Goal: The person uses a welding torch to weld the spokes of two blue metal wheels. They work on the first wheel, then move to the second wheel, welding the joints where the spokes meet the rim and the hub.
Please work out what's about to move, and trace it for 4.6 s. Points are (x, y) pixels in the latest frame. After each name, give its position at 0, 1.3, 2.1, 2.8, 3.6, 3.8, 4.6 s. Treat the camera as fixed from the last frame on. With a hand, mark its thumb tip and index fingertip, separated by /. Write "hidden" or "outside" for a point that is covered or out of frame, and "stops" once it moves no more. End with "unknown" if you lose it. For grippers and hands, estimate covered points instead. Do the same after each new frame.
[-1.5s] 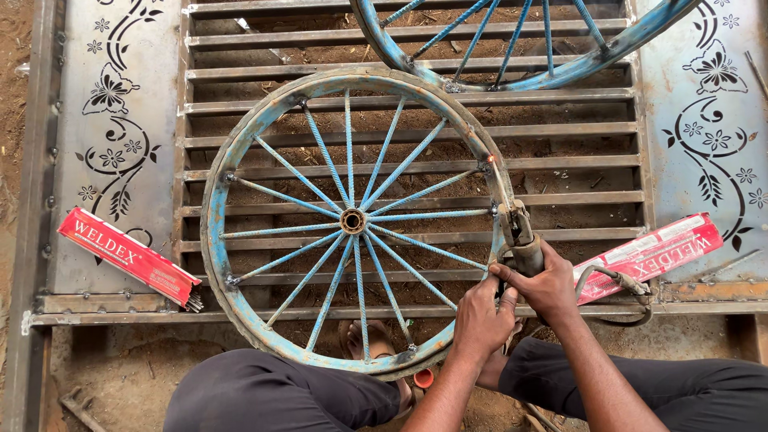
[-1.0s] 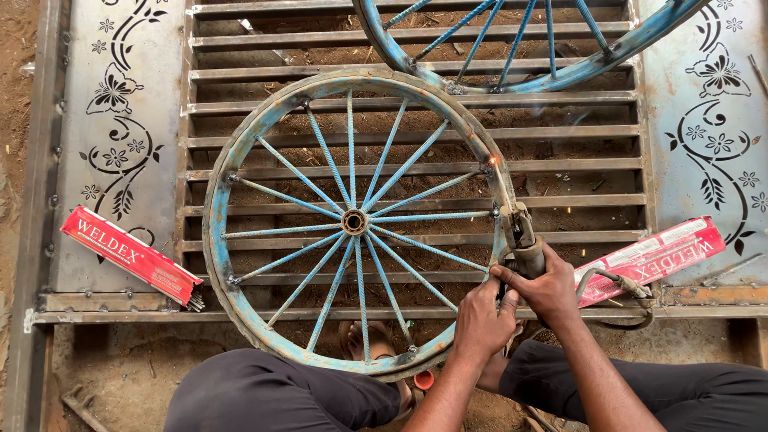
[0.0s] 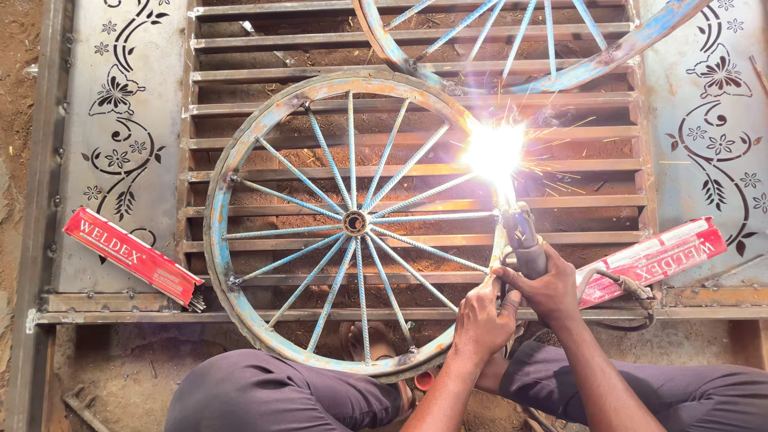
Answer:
welding electrode holder with rod: (526, 246) (526, 245) (521, 246) (518, 245) (502, 245) (504, 240) (571, 251)
left hand: (517, 292)/(503, 283) (514, 294)/(502, 281) (512, 293)/(499, 281) (512, 293)/(490, 270) (519, 306)/(504, 283) (514, 306)/(495, 272) (369, 284)/(371, 260)
right hand: (495, 269)/(516, 253) (494, 269)/(514, 253) (490, 270)/(510, 254) (488, 268)/(510, 251) (490, 273)/(519, 252) (486, 267)/(516, 250) (574, 214)/(562, 234)

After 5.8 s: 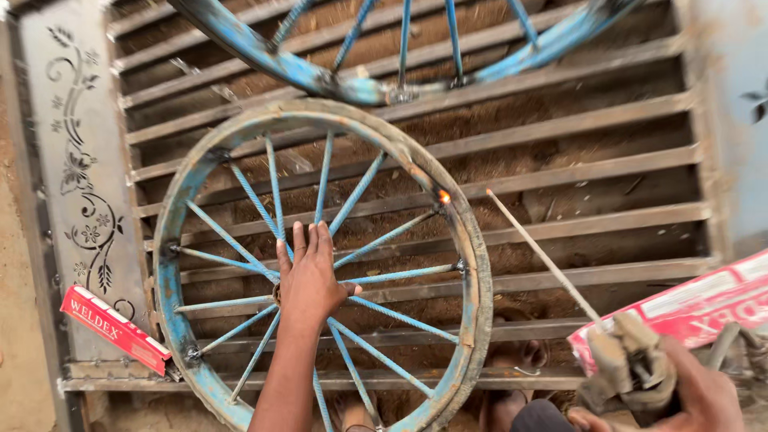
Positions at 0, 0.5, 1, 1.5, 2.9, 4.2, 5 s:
welding electrode holder with rod: (630, 372) (573, 371) (530, 333) (521, 333) (551, 305) (507, 314) (511, 310)
left hand: (359, 293)/(317, 224) (355, 296)/(317, 225) (349, 290)/(313, 219) (347, 290)/(312, 219) stops
right hand: (586, 412)/(625, 332) (571, 375)/(592, 338) (501, 365)/(528, 307) (498, 363)/(520, 311) (528, 340)/(533, 306) (482, 342)/(505, 297) (486, 341)/(508, 301)

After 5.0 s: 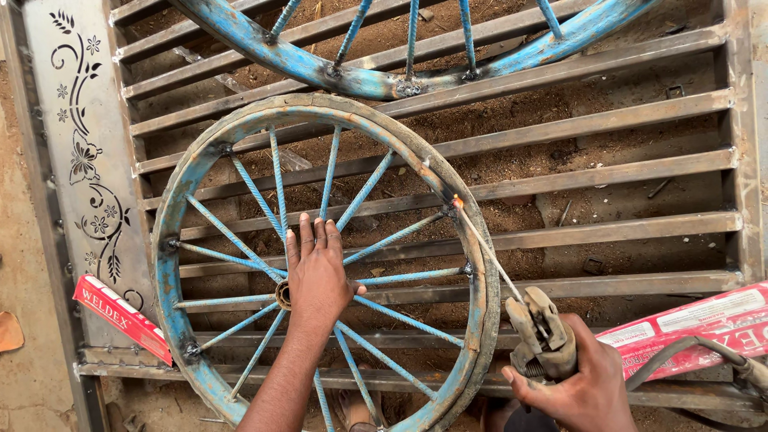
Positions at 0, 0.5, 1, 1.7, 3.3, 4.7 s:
welding electrode holder with rod: (542, 338) (550, 330) (553, 328) (558, 328) (509, 331) (487, 329)
left hand: (360, 292)/(325, 222) (363, 291)/(326, 223) (361, 290)/(326, 222) (365, 289)/(329, 221) (379, 281)/(340, 216) unknown
right hand: (510, 372)/(540, 326) (514, 370)/(538, 315) (513, 369)/(541, 316) (518, 368)/(546, 313) (502, 369)/(530, 314) (528, 376)/(524, 320)

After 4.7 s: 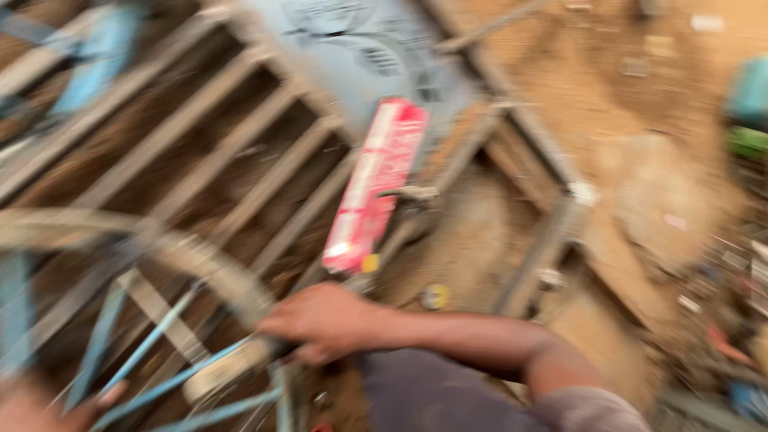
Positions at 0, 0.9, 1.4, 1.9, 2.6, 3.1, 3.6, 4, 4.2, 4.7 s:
welding electrode holder with rod: (240, 362) (261, 337) (257, 333) (269, 332) (331, 334) (336, 327) (362, 293) (372, 252) (368, 220) (279, 340)
small blue spoked metal wheel: (60, 390) (60, 390) (60, 390) (60, 390) (60, 390) (60, 390) (60, 390) (60, 390) outside (43, 430)
right hand: (302, 357)/(259, 326) (279, 358)/(265, 313) (271, 356)/(264, 312) (280, 358)/(273, 314) (340, 355)/(325, 309) (343, 353)/(333, 300) (373, 320)/(359, 281) (383, 282)/(381, 248) (386, 266)/(377, 228) (327, 375)/(270, 323)

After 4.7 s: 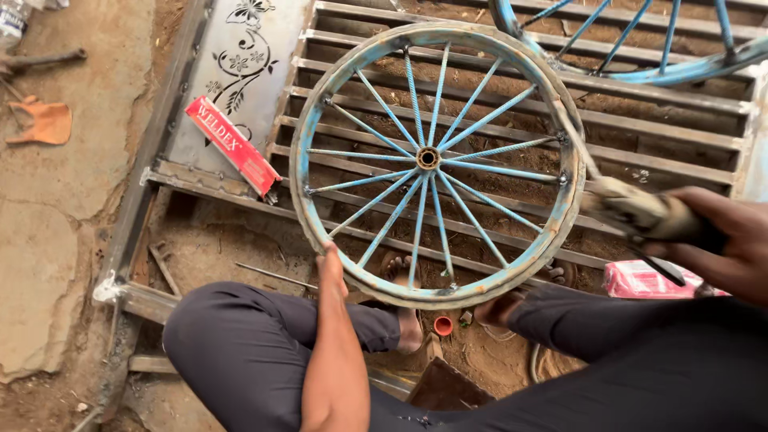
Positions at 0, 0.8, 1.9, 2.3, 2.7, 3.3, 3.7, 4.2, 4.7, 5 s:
welding electrode holder with rod: (654, 216) (571, 206) (577, 200) (580, 194) stops
small blue spoked metal wheel: (428, 158) (446, 173) (444, 181) (443, 178) stops
left hand: (330, 243)/(327, 254) (355, 268)/(356, 292) (350, 269)/(353, 297) (349, 268)/(356, 295) (351, 265)/(357, 289) stops
right hand: (644, 252)/(651, 210) (571, 244)/(602, 216) (569, 233)/(597, 205) (572, 229)/(601, 202) stops

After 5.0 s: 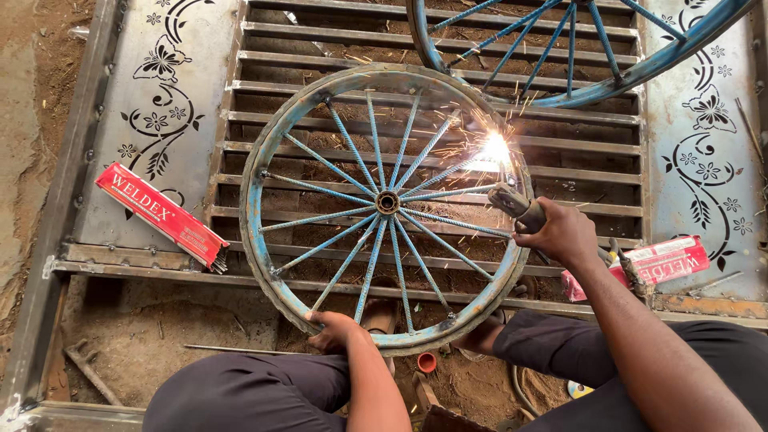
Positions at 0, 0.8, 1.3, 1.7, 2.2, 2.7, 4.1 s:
welding electrode holder with rod: (521, 208) (518, 208) (539, 180) (570, 183) (564, 232) (546, 254) (526, 247)
small blue spoked metal wheel: (388, 203) (388, 204) (383, 207) (367, 215) (333, 255) hidden (292, 269)
left hand: (303, 313)/(317, 337) (305, 314)/(318, 338) (300, 314)/(307, 340) (288, 320)/(297, 345) (249, 344)/(263, 364) unknown
right hand: (514, 240)/(534, 214) (514, 240)/(533, 217) (527, 220)/(547, 195) (557, 232)/(564, 197) (533, 253)/(555, 230) (522, 270)/(543, 248) (507, 259)/(521, 245)

